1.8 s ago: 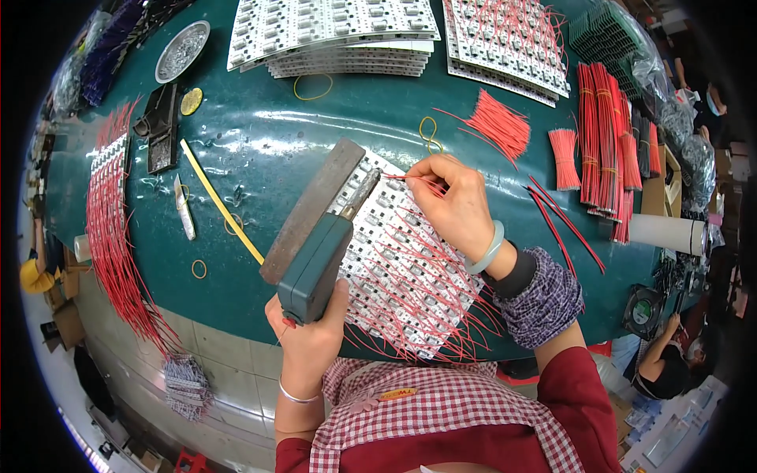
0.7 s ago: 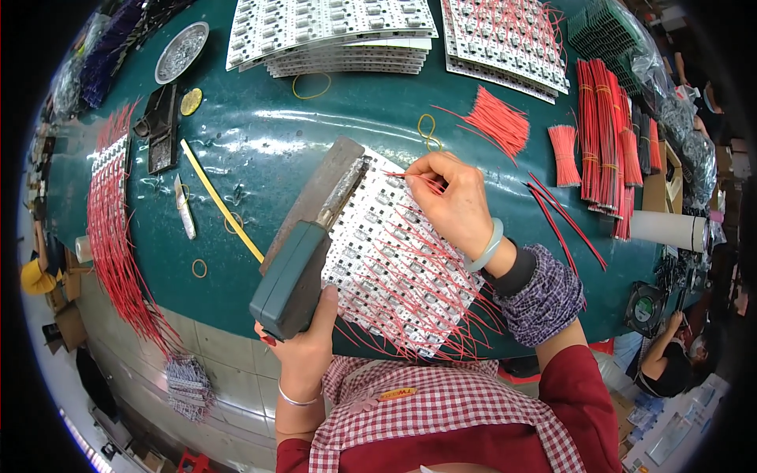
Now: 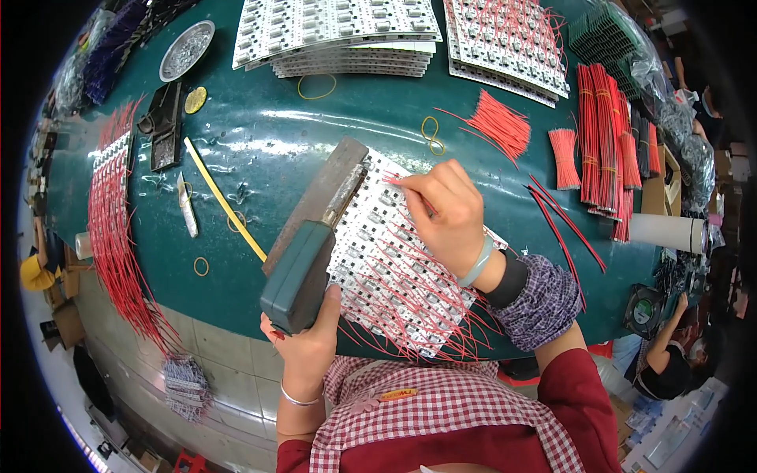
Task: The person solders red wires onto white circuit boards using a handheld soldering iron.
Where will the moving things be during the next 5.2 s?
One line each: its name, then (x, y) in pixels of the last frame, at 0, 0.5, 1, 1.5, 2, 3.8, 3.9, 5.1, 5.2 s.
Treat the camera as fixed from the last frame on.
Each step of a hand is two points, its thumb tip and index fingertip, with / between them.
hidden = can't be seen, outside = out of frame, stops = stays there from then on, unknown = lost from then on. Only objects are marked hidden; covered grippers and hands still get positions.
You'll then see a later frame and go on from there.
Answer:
dark green soldering gun: (302, 267) (313, 265) (317, 262) (317, 262) (306, 266) (299, 284) (299, 284) (307, 279) (303, 280)
small bunch of short red wires: (400, 183) (395, 188) (395, 189) (393, 190) (393, 191) (390, 194) (389, 194) (379, 206) (379, 206)
left hand: (328, 288)/(310, 263) (342, 287)/(327, 275) (340, 286)/(328, 277) (340, 285)/(327, 279) (333, 290)/(316, 271) (323, 302)/(307, 284) (322, 301)/(306, 282) (330, 300)/(317, 294) (328, 300)/(316, 294)
right hand: (412, 187)/(408, 183) (405, 198)/(397, 191) (404, 199)/(398, 195) (397, 202)/(403, 208) (398, 200)/(399, 199) (400, 199)/(396, 195) (400, 199)/(396, 195) (390, 228)/(386, 213) (392, 227)/(386, 213)

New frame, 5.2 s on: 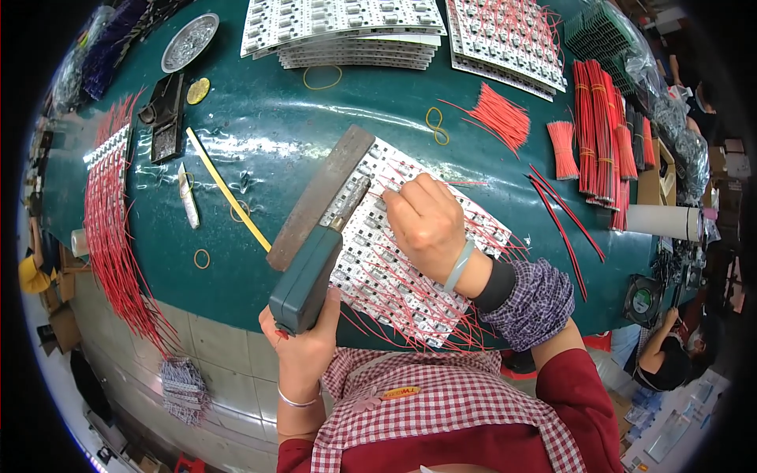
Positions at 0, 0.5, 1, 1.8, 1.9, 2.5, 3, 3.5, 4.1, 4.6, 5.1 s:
dark green soldering gun: (309, 270) (314, 268) (297, 278) (303, 282) (303, 283) (290, 284) (283, 281) (279, 286) (286, 293) (302, 286) (303, 285)
small bunch of short red wires: (498, 115) (498, 115) (498, 115) (498, 115) (498, 115) (498, 115) (495, 111) (497, 113) (375, 213) stops
left hand: (335, 290)/(321, 284) (335, 289)/(324, 282) (322, 296)/(304, 274) (330, 303)/(317, 292) (330, 305)/(317, 292) (315, 303)/(299, 284) (311, 301)/(295, 279) (306, 303)/(288, 282) (311, 309)/(291, 289) (327, 306)/(311, 298) (324, 304)/(313, 297)
right hand: (397, 216)/(392, 201) (397, 216)/(392, 200) (398, 214)/(392, 201) (396, 204)/(393, 197) (396, 205)/(392, 197) (400, 205)/(395, 196) (490, 125)/(496, 122) (505, 126)/(498, 117) (390, 226)/(381, 214) (385, 225)/(380, 212) (380, 221)/(382, 216)

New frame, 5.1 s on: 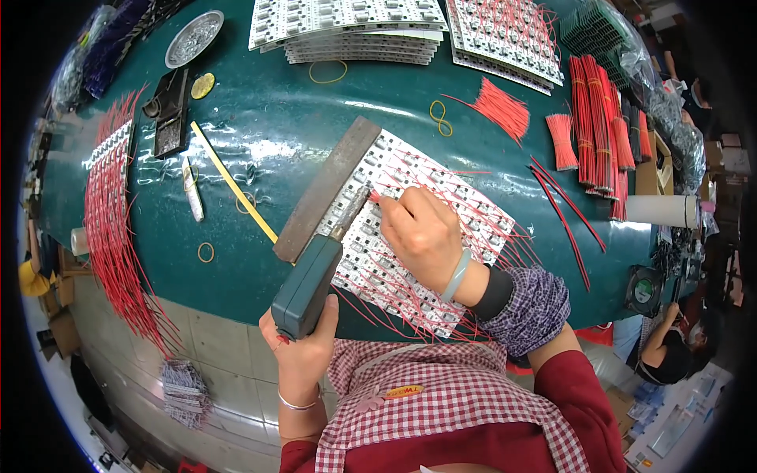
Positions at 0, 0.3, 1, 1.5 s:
left hand: (331, 296)/(320, 289) (329, 294)/(318, 286) (318, 301)/(299, 281) (328, 294)/(318, 292)

